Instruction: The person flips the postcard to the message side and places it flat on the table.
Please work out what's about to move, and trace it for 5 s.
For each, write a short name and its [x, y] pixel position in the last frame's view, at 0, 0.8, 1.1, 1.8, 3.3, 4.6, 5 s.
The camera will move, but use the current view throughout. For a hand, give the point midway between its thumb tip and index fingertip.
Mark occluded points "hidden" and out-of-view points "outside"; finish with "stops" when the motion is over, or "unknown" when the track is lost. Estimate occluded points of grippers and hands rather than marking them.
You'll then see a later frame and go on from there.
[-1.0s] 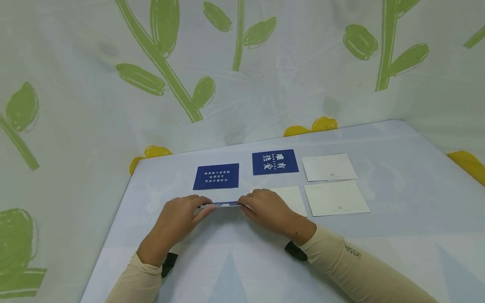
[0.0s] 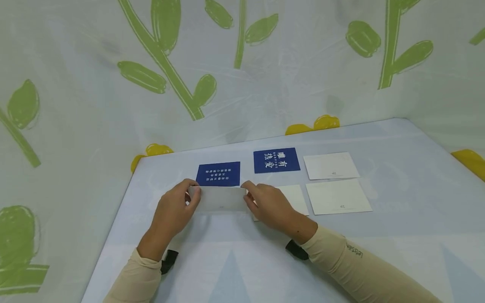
blue and white postcard with large characters: [220, 199] [220, 200] [220, 201] [218, 209] stops
left hand: [197, 190] [199, 190] [201, 192] [203, 202] [205, 208] [215, 182] [213, 183]
right hand: [241, 195] [238, 195] [237, 199] [238, 209] [236, 229] stops

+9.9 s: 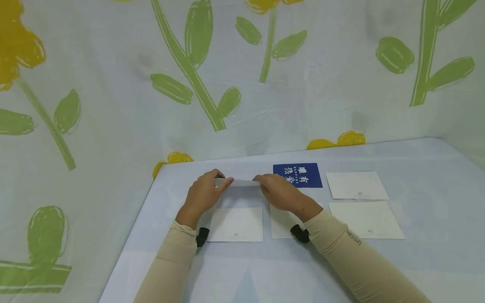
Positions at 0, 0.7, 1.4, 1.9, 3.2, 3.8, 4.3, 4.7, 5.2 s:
left hand: [227, 180] [222, 175] [220, 176] [219, 174] [222, 185] [225, 191] stops
right hand: [254, 185] [256, 180] [256, 178] [257, 175] [255, 194] [263, 184] [287, 179] stops

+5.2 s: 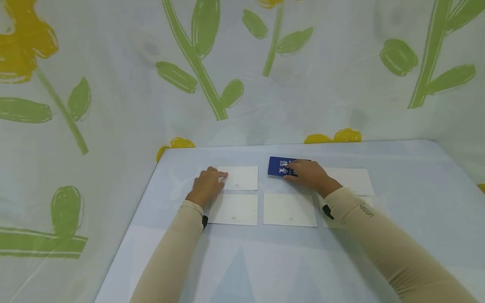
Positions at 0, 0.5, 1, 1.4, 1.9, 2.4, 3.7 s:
left hand: [224, 179] [247, 175] [267, 179] [270, 180] [266, 178] [268, 176] [277, 177]
right hand: [285, 174] [283, 180] [286, 183] [290, 181] [305, 177] [307, 172] [297, 179]

